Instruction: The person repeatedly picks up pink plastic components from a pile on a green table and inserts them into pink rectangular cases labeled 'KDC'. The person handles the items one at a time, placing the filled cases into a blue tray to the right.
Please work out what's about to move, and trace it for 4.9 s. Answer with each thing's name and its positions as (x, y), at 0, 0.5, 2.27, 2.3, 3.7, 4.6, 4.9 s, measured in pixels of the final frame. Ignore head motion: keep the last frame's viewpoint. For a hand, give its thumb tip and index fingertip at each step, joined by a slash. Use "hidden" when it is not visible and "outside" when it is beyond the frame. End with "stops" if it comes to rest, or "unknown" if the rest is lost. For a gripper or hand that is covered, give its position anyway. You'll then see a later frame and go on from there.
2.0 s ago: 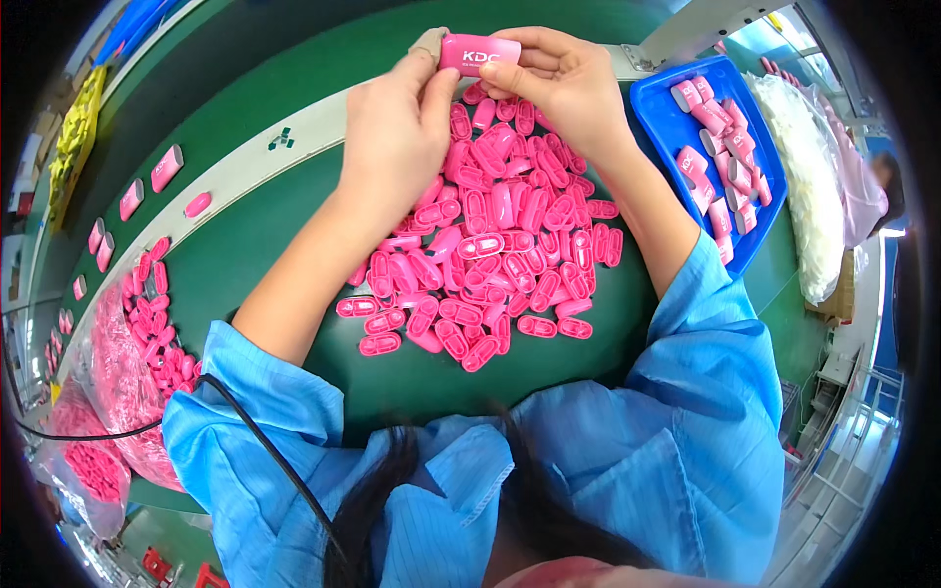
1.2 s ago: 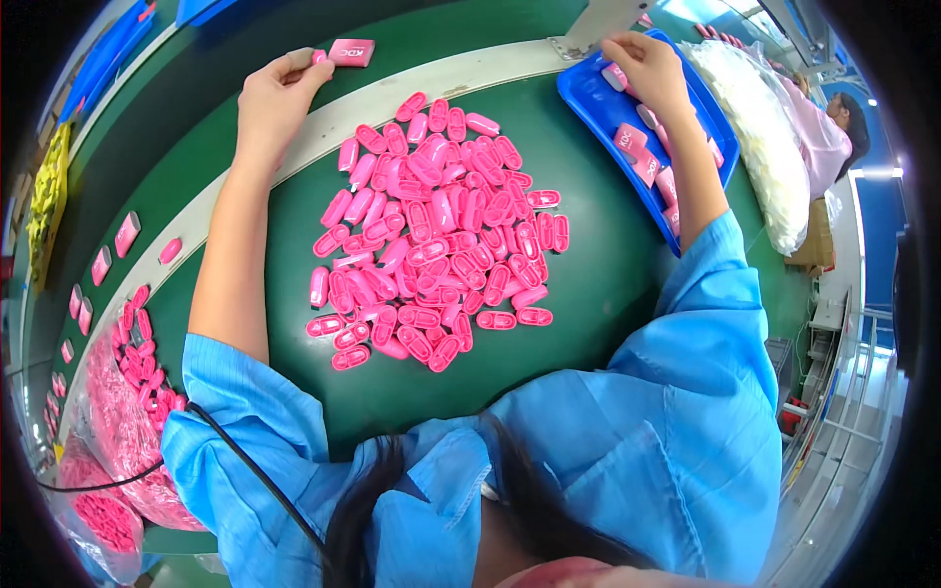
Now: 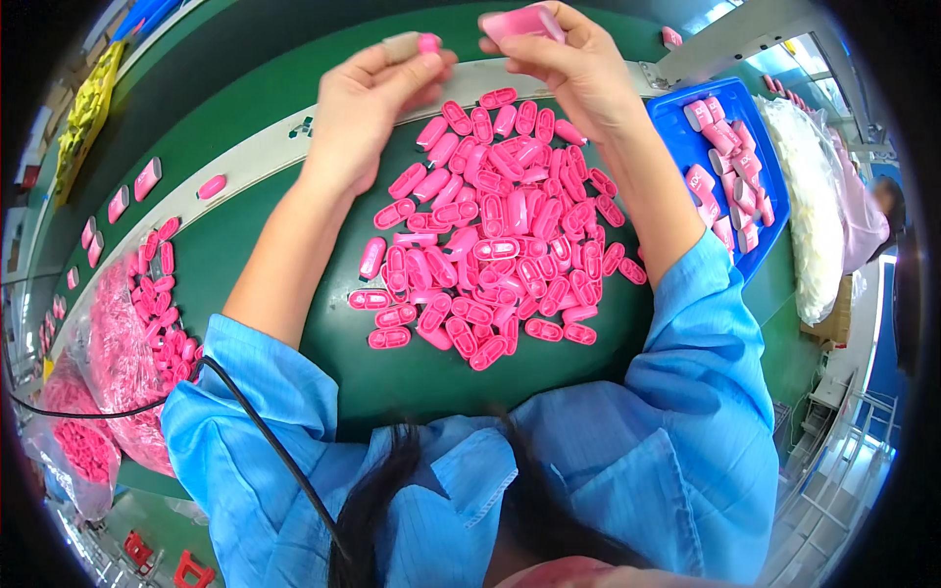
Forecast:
pink KDC case: (520, 25) (433, 45) (450, 25) stops
pink KDC case: hidden hidden hidden hidden (469, 65) (476, 59) (434, 39)
pink plastic end cap: (429, 44) (393, 28) hidden hidden hidden hidden hidden
left hand: (433, 55)/(437, 44) (395, 37)/(400, 24) (449, 119)/(460, 96) (444, 117)/(455, 96) (429, 71)/(429, 42) (442, 96)/(428, 60) (402, 86)/(393, 41)
right hand: (501, 40)/(502, 39) (437, 61)/(443, 46) (587, 22)/(593, 18) (625, 35)/(628, 31) (479, 74)/(474, 58) (485, 80)/(489, 43) (437, 34)/(440, 35)

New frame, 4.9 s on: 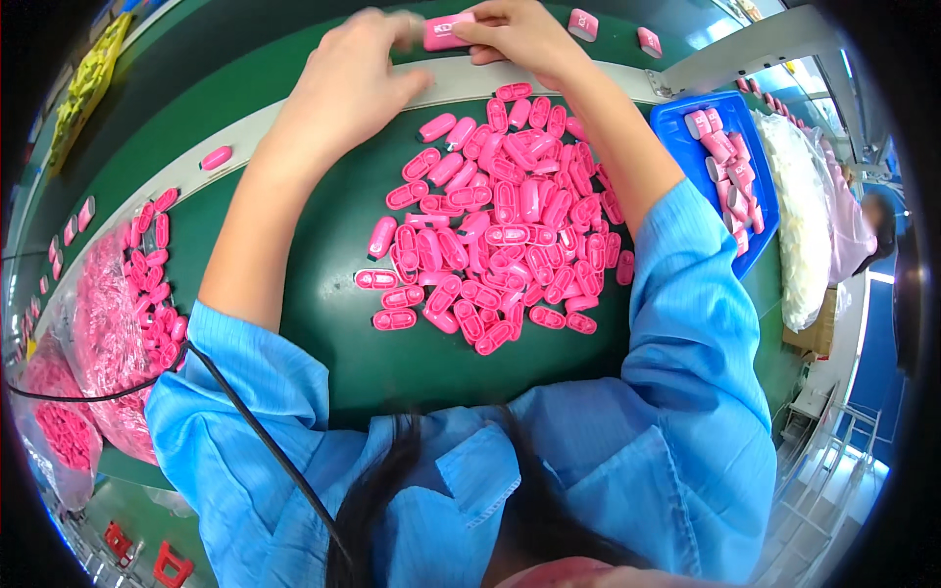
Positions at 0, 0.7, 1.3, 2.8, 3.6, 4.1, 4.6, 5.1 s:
pink KDC case: (448, 31) (157, 141) stops
pink KDC case: (584, 24) (523, 43) (503, 63) (218, 90) stops
pink KDC case: (648, 41) (648, 41) (648, 41) (589, 28) (497, 65) (497, 65) (500, 65) (469, 40)
pink plastic end cap: hidden hidden hidden (461, 136) (460, 52) (466, 59) (465, 56) hidden
left hand: (417, 72)/(411, 28) (464, 59)/(464, 48) (473, 64)/(470, 43) (452, 138)/(465, 120) (465, 65)/(457, 47) (467, 79)/(459, 45) (471, 71)/(463, 47) (441, 71)/(421, 32)
right hand: (452, 26)/(454, 28) (515, 51)/(512, 40) (498, 69)/(488, 51) (585, 22)/(591, 24) (502, 69)/(494, 45) (495, 80)/(500, 46) (504, 78)/(501, 45) (471, 43)/(466, 36)

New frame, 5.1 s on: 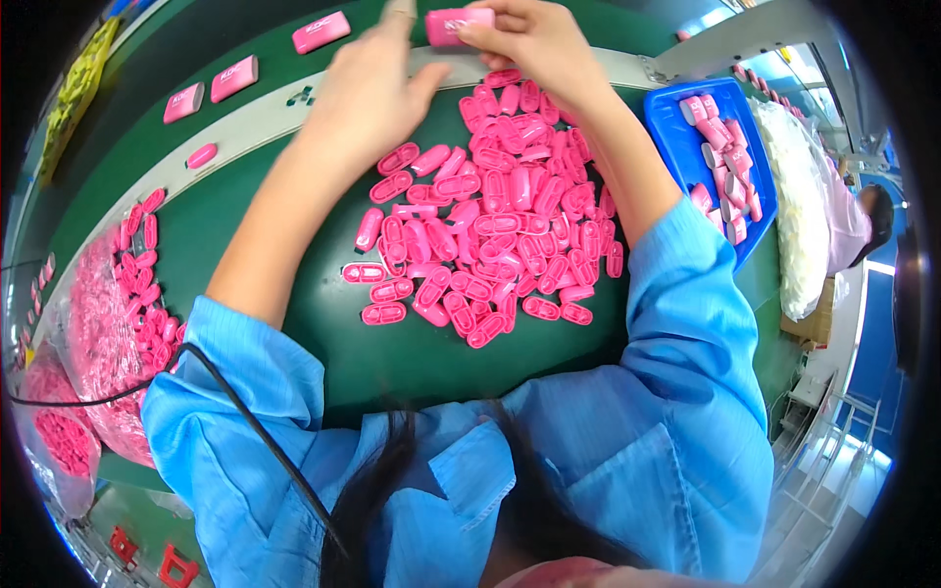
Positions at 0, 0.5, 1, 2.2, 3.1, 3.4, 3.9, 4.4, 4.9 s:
pink KDC case: (459, 26) (250, 58) stops
pink KDC case: hidden hidden (672, 125) (512, 59) (474, 2) outside stops
pink KDC case: hidden hidden hidden (651, 26) (651, 26) (609, 24) (531, 31) (497, 54) (509, 63)
pink plastic end cap: hidden (412, 123) (460, 65) (467, 52) hidden hidden hidden hidden hidden
pink plastic end cap: hidden hidden hidden hidden hidden hidden (445, 86) (440, 44) (464, 63)
left hand: (431, 58)/(410, 19) (407, 128)/(409, 108) (464, 72)/(465, 57) (466, 69)/(459, 42) (480, 72)/(456, 50) (498, 109)/(476, 95) (452, 88)/(445, 66) (447, 53)/(447, 27) (464, 73)/(472, 39)
right hand: (462, 30)/(457, 23) (649, 56)/(659, 57) (671, 117)/(688, 114) (505, 74)/(500, 41) (469, 2)/(466, 6) outside (524, 44)/(521, 30) (492, 63)/(480, 49) (505, 76)/(496, 50)

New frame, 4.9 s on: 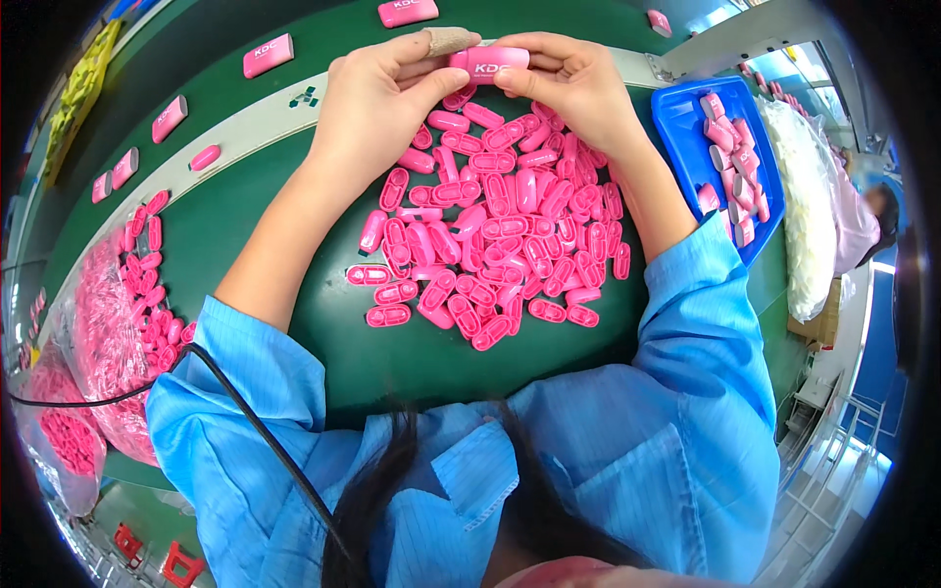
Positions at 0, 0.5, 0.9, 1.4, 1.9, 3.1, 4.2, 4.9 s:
pink KDC case: (496, 63) (493, 63) (475, 52) (456, 9) stops
pink KDC case: hidden hidden hidden hidden (716, 131) (471, 56) (311, 46) (311, 46)
pink KDC case: hidden hidden hidden hidden hidden (595, 6) hidden (476, 58)
pink plastic end cap: hidden hidden hidden (463, 102) (438, 96) (432, 51) hidden hidden
pink plastic end cap: hidden hidden hidden hidden hidden hidden (491, 94) (431, 48)
left hand: (458, 72)/(466, 37) (462, 70)/(458, 42) (448, 83)/(439, 33) (436, 95)/(461, 85) (437, 94)/(443, 74) (433, 65)/(429, 41) (496, 101)/(478, 79) (438, 62)/(442, 47)
right hand: (502, 73)/(493, 46) (506, 72)/(497, 45) (483, 65)/(489, 37) outside (713, 120)/(719, 107) (469, 67)/(463, 37) outside (478, 67)/(470, 43)

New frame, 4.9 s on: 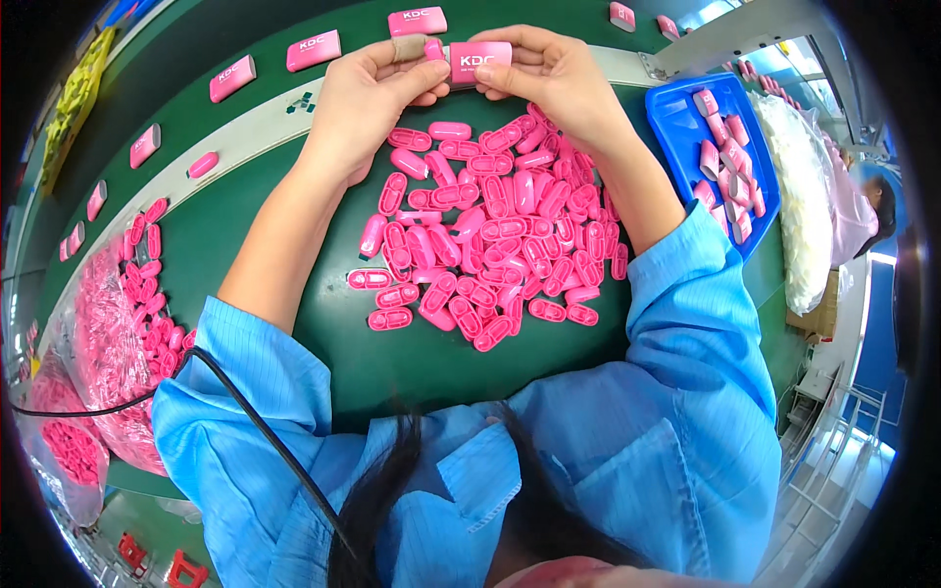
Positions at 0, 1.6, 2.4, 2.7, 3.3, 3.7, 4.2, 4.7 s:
pink KDC case: (479, 60) (398, 20) stops
pink KDC case: (622, 16) (597, 14) (475, 63) (475, 64) (459, 56) (410, 3) stops
pink KDC case: (668, 26) (668, 26) (668, 26) (668, 26) (668, 26) (668, 26) (507, 17) (472, 60)
pink plastic end cap: (450, 131) (466, 110) (435, 50) (440, 55) hidden hidden hidden hidden
pink plastic end cap: hidden hidden hidden hidden hidden (429, 132) (432, 61) (434, 52)
left hand: (442, 65)/(444, 50) (456, 114)/(453, 96) (430, 60)/(424, 40) (442, 69)/(434, 48) (434, 80)/(429, 36) (421, 132)/(423, 110) (434, 68)/(437, 53) (438, 63)/(435, 48)
right hand: (480, 70)/(471, 46) (579, 4)/(597, 8) (481, 67)/(469, 52) (485, 67)/(476, 46) (467, 64)/(464, 35) outside (520, 21)/(515, 2) (481, 63)/(474, 40)

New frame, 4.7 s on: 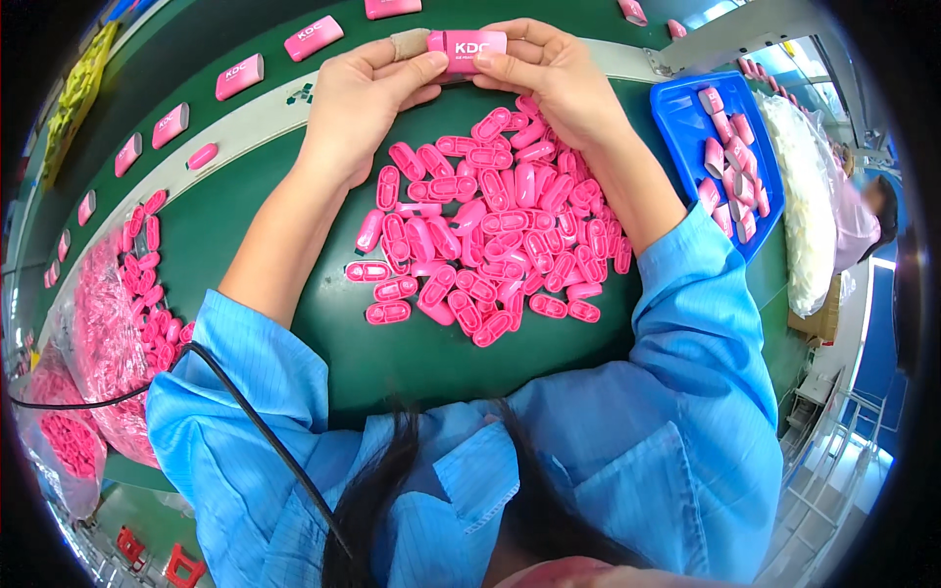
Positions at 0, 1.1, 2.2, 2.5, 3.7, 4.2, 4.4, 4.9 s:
pink KDC case: (475, 51) (416, 9) (355, 29) stops
pink KDC case: (632, 10) (632, 10) (470, 50) (470, 48) (395, 19) stops
pink KDC case: (676, 29) (676, 29) (676, 29) (676, 29) hidden (518, 18) (481, 48) (475, 55)
pink plastic end cap: hidden hidden hidden hidden (512, 117) (454, 61) (443, 43) (441, 50)
left hand: (441, 56)/(439, 41) (399, 28)/outside (430, 53)/(425, 35) (427, 56)/(423, 35) (502, 113)/(495, 96) (459, 66)/(461, 48) (449, 58)/(442, 37) (452, 61)/(439, 38)
right hand: (484, 57)/(478, 33) (409, 22)/(418, 16) (477, 58)/(471, 38) (475, 54)/(467, 38) outside (535, 12)/(526, 8) (499, 47)/(486, 37) (496, 64)/(491, 41)

